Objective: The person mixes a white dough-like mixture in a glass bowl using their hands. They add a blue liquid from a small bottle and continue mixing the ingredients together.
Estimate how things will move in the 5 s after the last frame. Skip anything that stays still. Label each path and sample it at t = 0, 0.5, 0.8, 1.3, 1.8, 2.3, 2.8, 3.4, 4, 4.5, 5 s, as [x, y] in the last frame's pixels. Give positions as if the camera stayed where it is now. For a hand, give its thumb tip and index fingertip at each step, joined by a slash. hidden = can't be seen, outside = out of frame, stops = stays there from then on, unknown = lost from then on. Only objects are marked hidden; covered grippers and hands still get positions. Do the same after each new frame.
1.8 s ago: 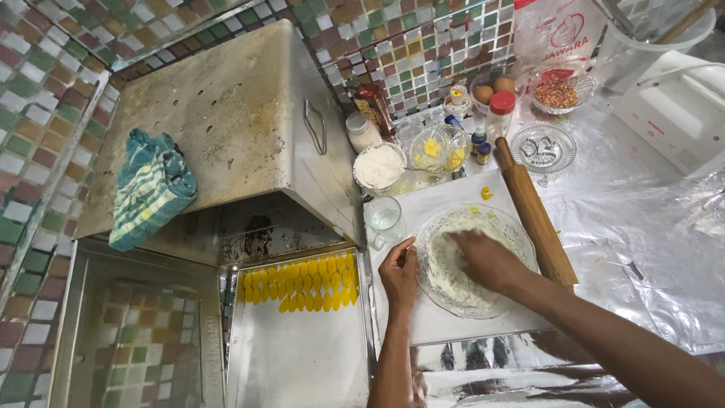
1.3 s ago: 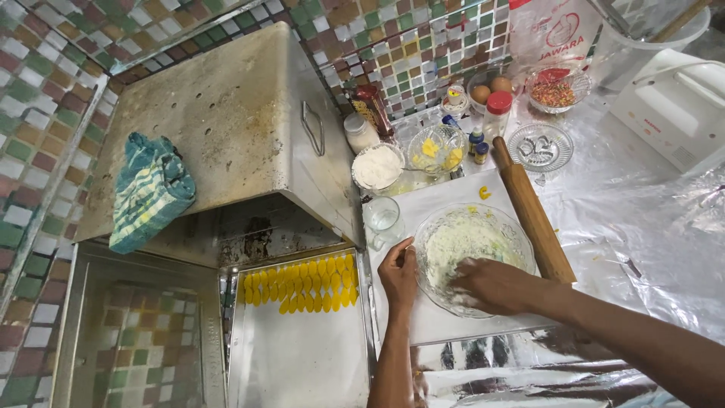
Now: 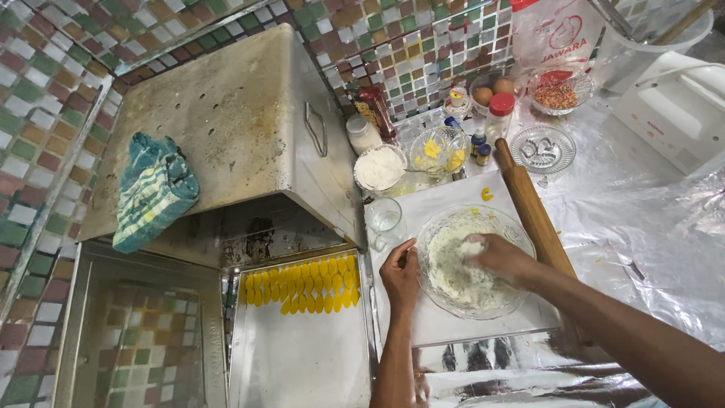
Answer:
right hand: [464, 272]/[462, 257] [461, 234]/[459, 231] [463, 246]/[466, 265] [474, 245]/[463, 243] [482, 253]/[473, 247] [473, 237]/[470, 245] [478, 230]/[472, 235] [470, 252]/[477, 247] [475, 260]/[480, 244] [470, 230]/[474, 241] [470, 255]/[475, 275]

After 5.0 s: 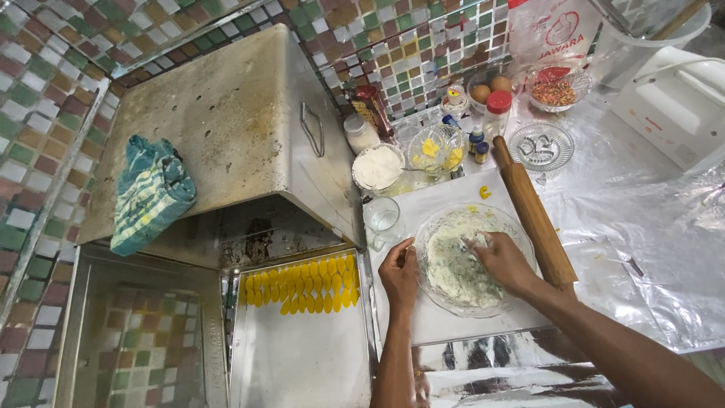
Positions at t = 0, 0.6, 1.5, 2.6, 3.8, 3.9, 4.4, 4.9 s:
right hand: [468, 253]/[474, 273] [476, 253]/[465, 242] [468, 298]/[459, 285] [472, 257]/[462, 244] [464, 299]/[454, 288] [473, 303]/[464, 293] [502, 297]/[491, 290] [474, 258]/[475, 252]

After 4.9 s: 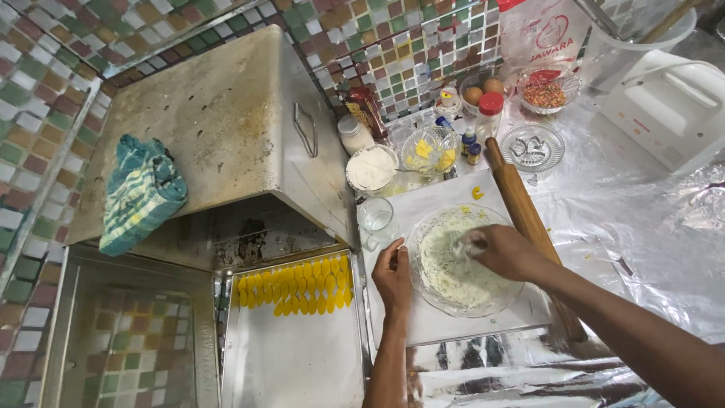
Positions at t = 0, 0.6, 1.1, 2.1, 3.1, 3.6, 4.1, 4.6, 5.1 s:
white crumbly dough: [464, 254] [484, 248] [469, 256] [456, 255] [466, 253] stops
left hand: [403, 250]/[402, 240] [486, 256]/[476, 234] [457, 247]/[455, 225] [438, 275]/[438, 268] [449, 259]/[446, 236] [469, 255]/[462, 248] [466, 262]/[459, 251] [453, 257]/[452, 236] [473, 251]/[450, 230]
right hand: [467, 260]/[467, 253] [486, 228]/[479, 221] [480, 267]/[478, 257] [466, 261]/[463, 254] [487, 235]/[472, 229] [488, 218]/[458, 227] [489, 224]/[464, 224] [496, 215]/[465, 218] [493, 215]/[463, 219]

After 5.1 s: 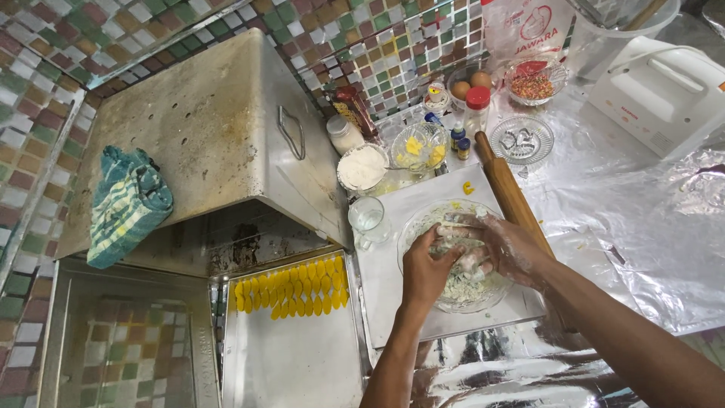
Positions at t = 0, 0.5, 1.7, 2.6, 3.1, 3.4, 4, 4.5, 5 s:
white crumbly dough: [458, 253] [460, 253] [452, 254] [447, 252] [444, 249] [443, 248] [441, 247] [444, 252] [449, 251]
left hand: [464, 246]/[441, 226] [447, 243]/[448, 239] [421, 247]/[430, 232] [490, 328]/[489, 323] [481, 311]/[479, 311] [482, 317]/[497, 314] [496, 303]/[500, 290] [422, 236]/[425, 227] [400, 248]/[400, 237]
right hand: [482, 210]/[454, 215] [479, 228]/[466, 227] [462, 280]/[459, 272] [459, 253]/[447, 228] [461, 249]/[439, 227] [457, 250]/[442, 226] [454, 248]/[438, 229] [449, 275]/[431, 238] [445, 264]/[439, 240]

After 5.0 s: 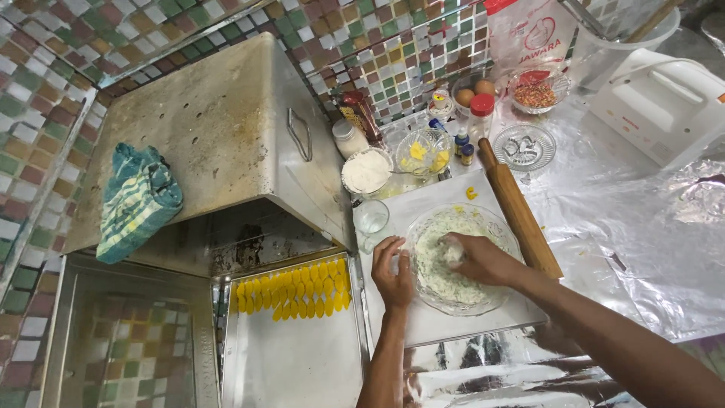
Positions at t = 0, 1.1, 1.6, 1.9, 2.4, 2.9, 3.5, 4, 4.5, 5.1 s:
white crumbly dough: [453, 255] [452, 253] [452, 252] [452, 253] [443, 254] [444, 242] [431, 246] [430, 243] [453, 240] [440, 251]
left hand: [404, 252]/[405, 240] [400, 251]/[403, 241] [400, 250]/[402, 240] [401, 251]/[403, 242] [416, 253]/[413, 238] [441, 230]/[438, 212] [415, 218]/[424, 233] [413, 223]/[429, 220] [444, 223]/[444, 226] [433, 220]/[435, 238]
right hand: [448, 268]/[443, 244] [452, 251]/[452, 251] [441, 245]/[447, 222] [440, 253]/[452, 228] [457, 244]/[454, 229] [459, 250]/[453, 244] [468, 291]/[461, 274] [459, 259]/[459, 254] [452, 263]/[444, 251] [464, 269]/[462, 246]

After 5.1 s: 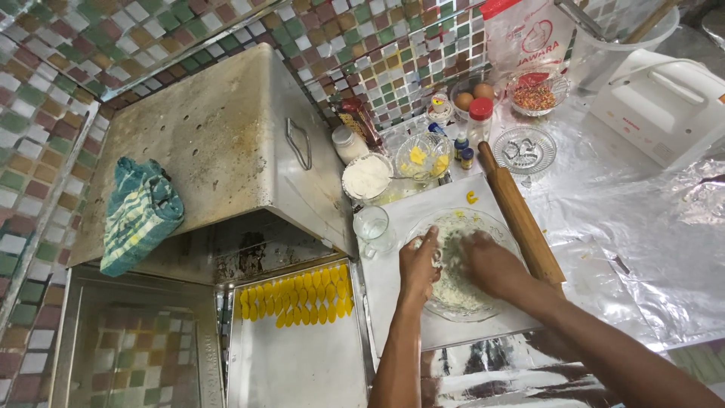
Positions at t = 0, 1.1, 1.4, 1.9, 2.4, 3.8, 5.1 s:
white crumbly dough: [442, 256] [431, 252] [428, 255] [420, 256] [423, 249] [450, 257] [452, 254]
left hand: [434, 225]/[436, 244] [415, 222]/[434, 249] [415, 225]/[428, 242] [402, 226]/[423, 242] [407, 231]/[422, 228] [446, 231]/[427, 228] [439, 223]/[452, 222]
right hand: [467, 274]/[464, 251] [454, 280]/[448, 264] [443, 296]/[441, 279] [446, 301]/[440, 287] [476, 305]/[457, 296] [463, 245]/[465, 238] [466, 251]/[459, 247]

